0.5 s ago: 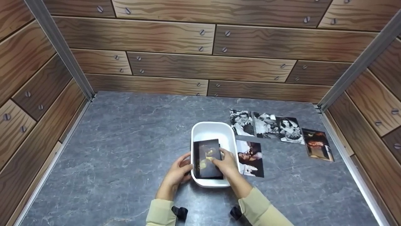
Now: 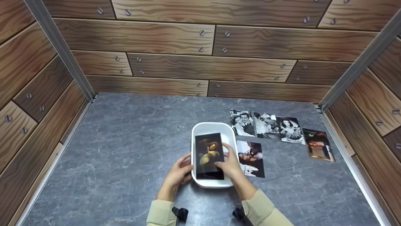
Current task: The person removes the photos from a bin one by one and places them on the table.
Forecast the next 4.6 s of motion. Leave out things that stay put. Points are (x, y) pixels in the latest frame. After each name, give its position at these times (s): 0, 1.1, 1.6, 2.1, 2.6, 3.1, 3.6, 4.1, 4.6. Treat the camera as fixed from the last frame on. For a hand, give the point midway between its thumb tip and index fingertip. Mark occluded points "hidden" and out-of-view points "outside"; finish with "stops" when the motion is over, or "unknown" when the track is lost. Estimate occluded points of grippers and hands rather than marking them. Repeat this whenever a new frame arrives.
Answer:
dark photo with golden figures: (209, 156) (281, 160) stops
photo of man in dark suit: hidden (210, 162) (210, 162) (210, 162) (210, 162) (210, 162) (207, 161) (209, 159) (211, 153)
right hand: (225, 156) (294, 163) (293, 164) (283, 146) (236, 147) (224, 157) (223, 158) (223, 157) (226, 154)

